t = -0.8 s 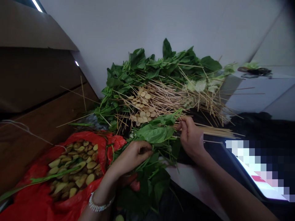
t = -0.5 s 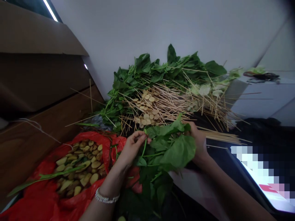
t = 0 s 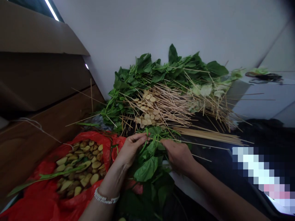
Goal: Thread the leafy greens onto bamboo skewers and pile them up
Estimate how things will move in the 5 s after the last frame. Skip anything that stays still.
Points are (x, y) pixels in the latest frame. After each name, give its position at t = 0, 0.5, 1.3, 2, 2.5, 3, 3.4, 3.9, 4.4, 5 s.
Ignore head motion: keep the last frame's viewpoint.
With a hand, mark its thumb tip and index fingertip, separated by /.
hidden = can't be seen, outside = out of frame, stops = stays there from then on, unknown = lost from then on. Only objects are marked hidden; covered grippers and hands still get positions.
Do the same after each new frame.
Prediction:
bamboo skewer with leafy greens: (152, 153) (151, 153) (151, 154) (191, 134) (194, 134) (182, 150) (151, 155) (151, 155) (150, 155) (148, 157)
leafy green sprig: hidden hidden hidden hidden (163, 169) (143, 154) (141, 151) (141, 152) (141, 152) (139, 154)
left hand: (149, 137)/(149, 134) (150, 138)/(149, 136) (153, 141)/(150, 139) (152, 142)/(151, 144) (161, 171)/(162, 168) (153, 143)/(152, 140) (148, 138)/(146, 135) (150, 139)/(148, 138) (152, 141)/(148, 139) (150, 142)/(147, 141)
right hand: (167, 146)/(160, 144) (168, 146)/(160, 145) (167, 149)/(159, 145) (192, 125)/(192, 123) (191, 126)/(194, 122) (181, 135)/(179, 130) (167, 147)/(160, 145) (167, 146)/(160, 144) (166, 147)/(159, 144) (165, 149)/(158, 147)

